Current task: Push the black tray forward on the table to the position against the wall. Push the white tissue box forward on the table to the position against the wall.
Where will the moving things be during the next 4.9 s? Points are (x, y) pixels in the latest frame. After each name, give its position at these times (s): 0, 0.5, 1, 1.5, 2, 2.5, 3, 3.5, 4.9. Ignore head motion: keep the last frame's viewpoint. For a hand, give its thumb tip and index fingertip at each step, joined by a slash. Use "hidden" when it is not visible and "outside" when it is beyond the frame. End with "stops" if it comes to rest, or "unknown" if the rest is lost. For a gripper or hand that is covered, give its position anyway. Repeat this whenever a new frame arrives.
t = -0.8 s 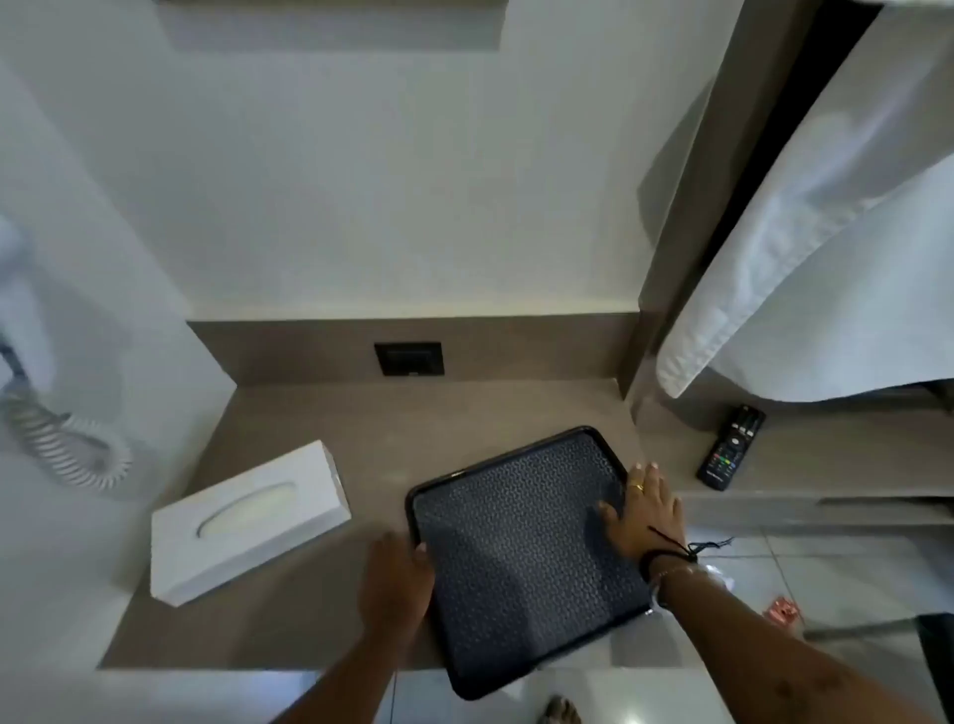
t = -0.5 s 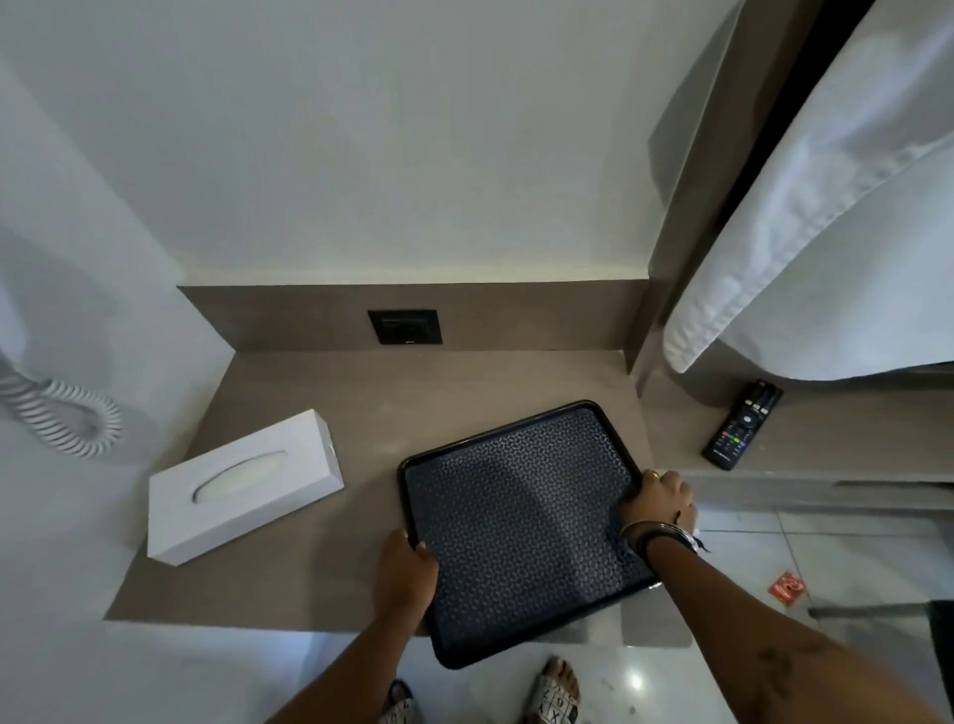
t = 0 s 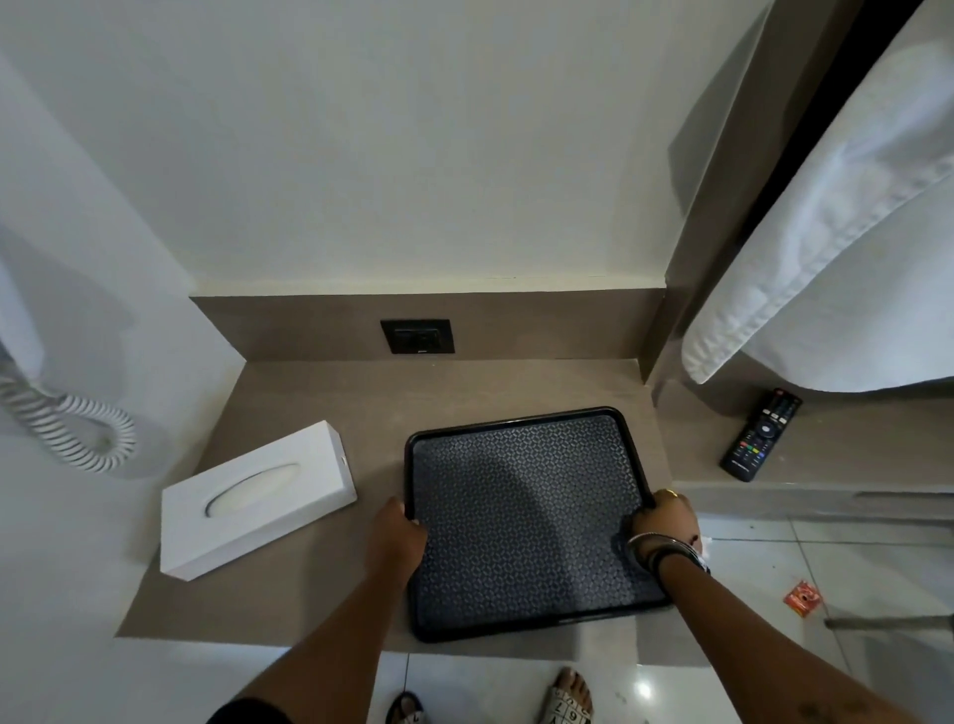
black textured tray: (531, 519) (516, 509) (513, 505) (517, 503) (517, 481) (518, 443) (518, 429) stops
left hand: (412, 525)/(410, 527) (396, 496)/(392, 498) (443, 534)/(425, 505) (456, 645)/(441, 577) (466, 615)/(446, 545) (474, 562)/(452, 496) (478, 541)/(453, 472) (442, 520)/(412, 452) (293, 528)/(282, 440)
right hand: (644, 516)/(646, 518) (633, 522)/(628, 520) (577, 548)/(606, 518) (537, 658)/(562, 601) (528, 622)/(561, 569) (525, 558)/(557, 510) (524, 532)/(558, 490) (478, 522)/(515, 475) (353, 573)/(388, 525)

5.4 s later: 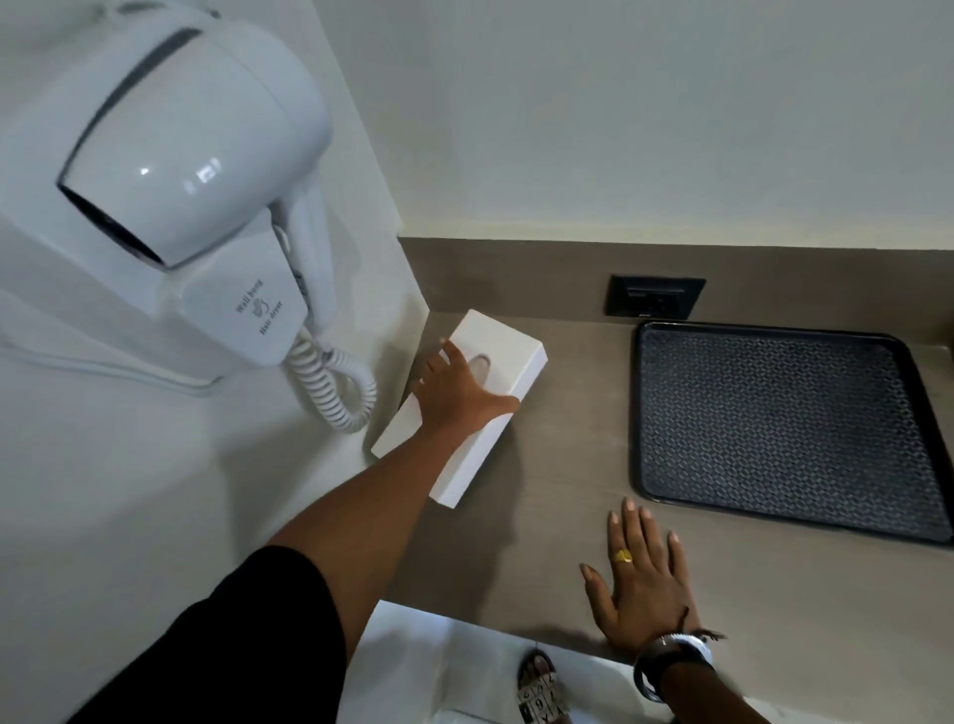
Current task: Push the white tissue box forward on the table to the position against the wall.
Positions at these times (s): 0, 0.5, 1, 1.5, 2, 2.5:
white tissue box: (462, 403) (453, 388) (453, 384) (445, 373) (438, 359) (439, 363)
left hand: (519, 404)/(444, 339) (507, 376)/(422, 344) (498, 473)/(484, 396) (494, 453)/(477, 389) (481, 433)/(467, 375) (489, 434)/(453, 370)

